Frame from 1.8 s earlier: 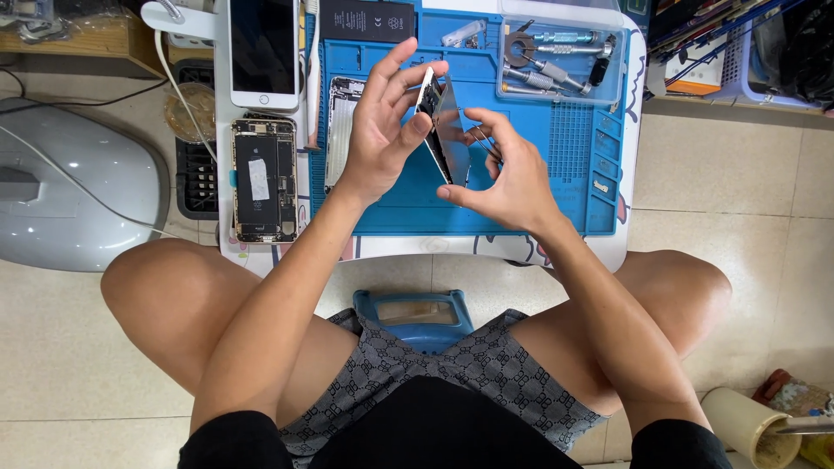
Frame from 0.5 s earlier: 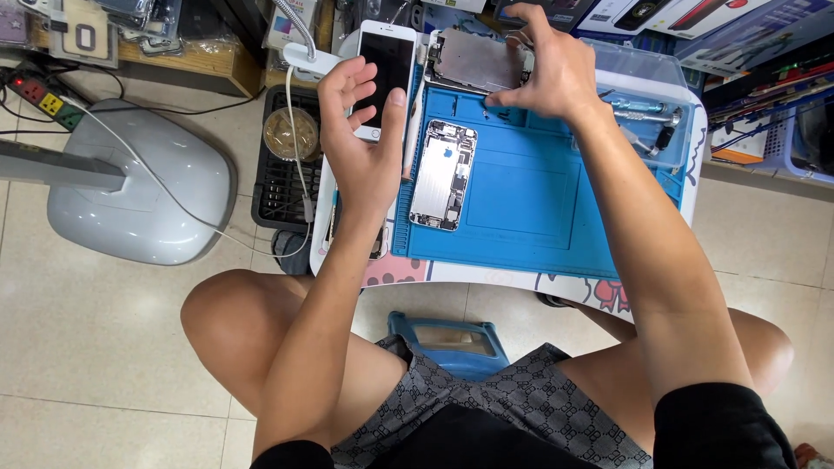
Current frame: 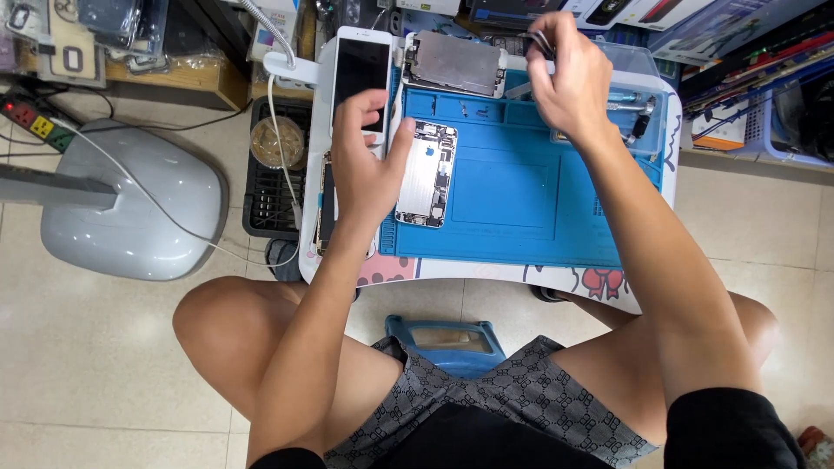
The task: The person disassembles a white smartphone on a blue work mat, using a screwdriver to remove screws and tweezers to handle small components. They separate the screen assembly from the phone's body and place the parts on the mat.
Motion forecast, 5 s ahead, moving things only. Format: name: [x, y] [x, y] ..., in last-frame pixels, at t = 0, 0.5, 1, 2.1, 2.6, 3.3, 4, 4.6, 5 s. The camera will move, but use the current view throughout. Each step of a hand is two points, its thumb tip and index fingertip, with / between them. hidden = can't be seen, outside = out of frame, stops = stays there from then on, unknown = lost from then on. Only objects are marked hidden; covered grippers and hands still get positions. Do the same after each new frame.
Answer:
open silver phone body: [425, 173] [425, 173] [431, 182] [444, 199] [495, 212] [499, 211] [501, 216] stops
curved metal tweezers: [541, 43] [629, 153] [600, 168] [600, 189] [600, 189] [600, 189] hidden hidden hidden
silver precision screwdriver: [603, 132] [603, 132] [603, 132] [603, 132] [603, 132] [595, 130] [588, 174] [572, 160] [562, 159]
left hand: [406, 123]/[388, 97] [435, 229]/[456, 141] [427, 244]/[462, 160] [450, 259]/[484, 177] [505, 270]/[529, 190] [514, 266]/[515, 184] [522, 254]/[517, 180] stops
right hand: [539, 53]/[540, 33] [634, 158]/[623, 140] [598, 182]/[607, 164] [475, 231]/[465, 226] [634, 150]/[627, 149] [595, 131]/[599, 123] [569, 174]/[575, 169] [552, 167]/[555, 162] [545, 166]/[544, 159]

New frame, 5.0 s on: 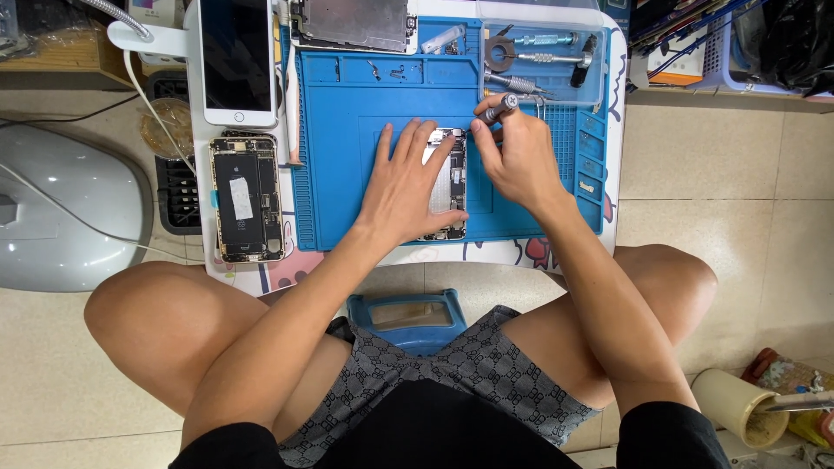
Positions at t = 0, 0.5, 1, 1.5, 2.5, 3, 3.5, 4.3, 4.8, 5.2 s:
silver precision screwdriver: [495, 112] [494, 113] [485, 116] [477, 124] [483, 118] [477, 121] [479, 117] stops
left hand: [466, 220]/[453, 141] [466, 222]/[452, 141] [469, 220]/[452, 134] [458, 216]/[452, 137] [471, 211]/[456, 135] [470, 211]/[456, 135] [470, 209]/[455, 134] [470, 209]/[457, 136] [470, 212]/[457, 136] [479, 203]/[462, 136]
right hand: [479, 122]/[478, 113] [477, 121]/[477, 111] [467, 132]/[479, 97] [482, 107]/[487, 108] [472, 109]/[479, 89] [485, 106]/[481, 95] [477, 110]/[475, 94] [473, 119]/[477, 99] stops

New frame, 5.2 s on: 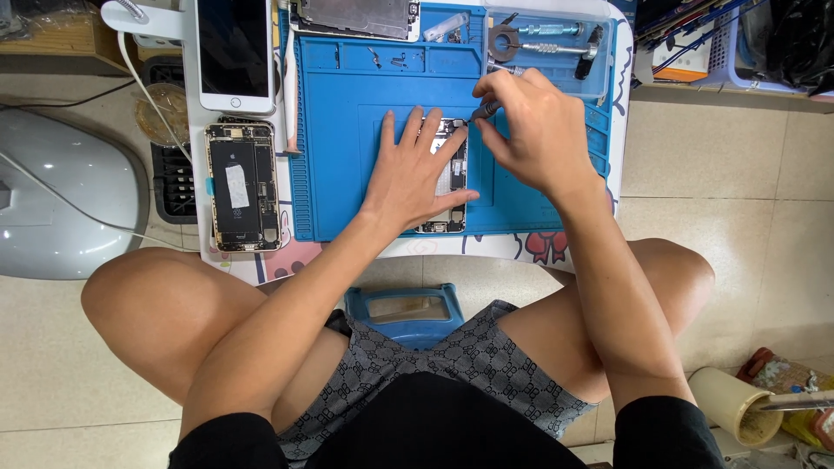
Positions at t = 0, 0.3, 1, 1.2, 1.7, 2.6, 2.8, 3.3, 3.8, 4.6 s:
curved metal tweezers: hidden hidden [541, 136] [541, 136] [541, 136] [533, 140] [517, 144] [525, 133] [543, 115] [512, 114]
silver precision screwdriver: [486, 109] [485, 108] [512, 96] [587, 49] [556, 62] [548, 68] stops
right hand: [482, 116]/[482, 94] [482, 114]/[481, 94] [499, 105]/[513, 84] [564, 49]/[585, 39] [546, 64]/[548, 52] [533, 131]/[522, 129] [523, 151]/[505, 134] [512, 130]/[513, 125] [506, 119]/[505, 122] [481, 113]/[479, 119]

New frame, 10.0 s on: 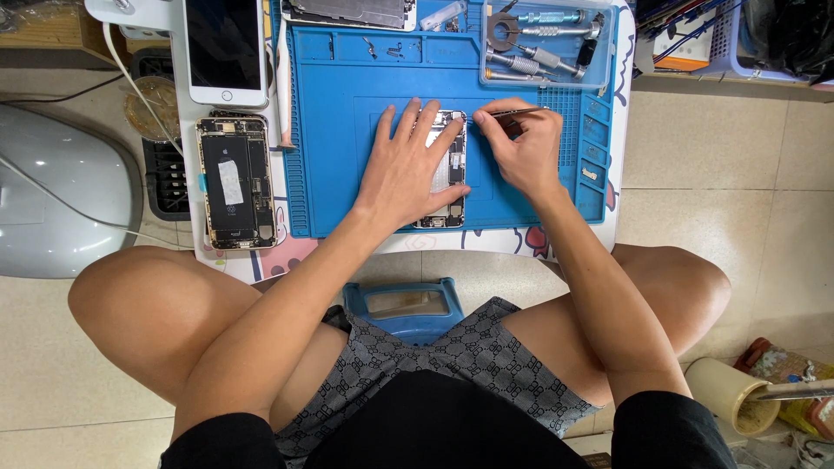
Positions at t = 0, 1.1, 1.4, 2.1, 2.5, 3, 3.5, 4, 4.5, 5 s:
curved metal tweezers: [509, 112] [507, 114] [514, 109] [526, 111] [521, 109] [528, 111] [541, 173] [530, 190] [525, 191] [522, 189]
tiny metal phone component: hidden hidden hidden [463, 130] [460, 136] [464, 143] [458, 152] stops
left hand: [469, 192]/[460, 125] [469, 194]/[460, 125] [468, 193]/[461, 125] [455, 134]/[460, 126] [448, 130]/[456, 135] [455, 132]/[461, 143] [454, 152]/[454, 149] [457, 160]/[458, 155] stops
right hand: [481, 111]/[478, 113] [477, 109]/[475, 113] [480, 106]/[477, 112] [482, 115]/[480, 125] [478, 114]/[473, 125] [484, 119]/[480, 129] [494, 161]/[503, 153] [484, 168]/[479, 174] [481, 172]/[476, 178] [476, 167]/[472, 174]

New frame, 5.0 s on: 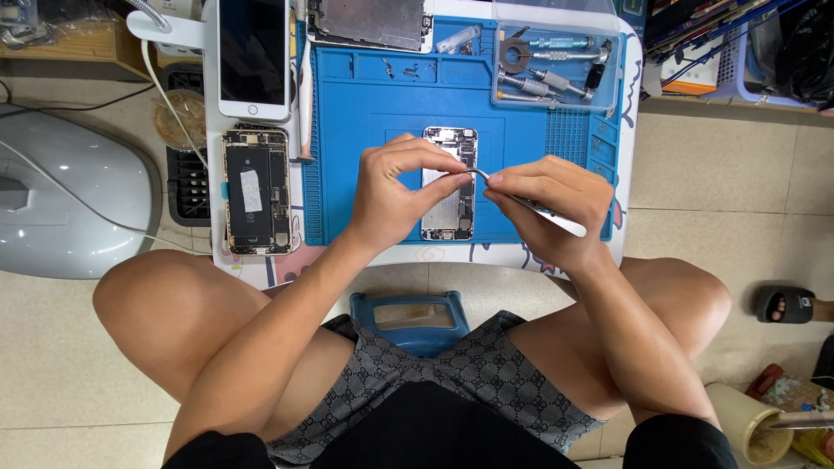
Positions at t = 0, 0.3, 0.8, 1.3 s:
curved metal tweezers: [530, 205] [560, 137] [521, 120] [509, 120]
tiny metal phone component: [469, 171] [508, 118] [481, 99] [476, 97]
left hand: [468, 176]/[468, 170] [450, 176]/[448, 172] [447, 165]/[443, 163] [441, 192]/[439, 163]
right hand: [487, 182]/[483, 189] [521, 120]/[523, 120] [499, 104]/[496, 104] [490, 100]/[488, 104]

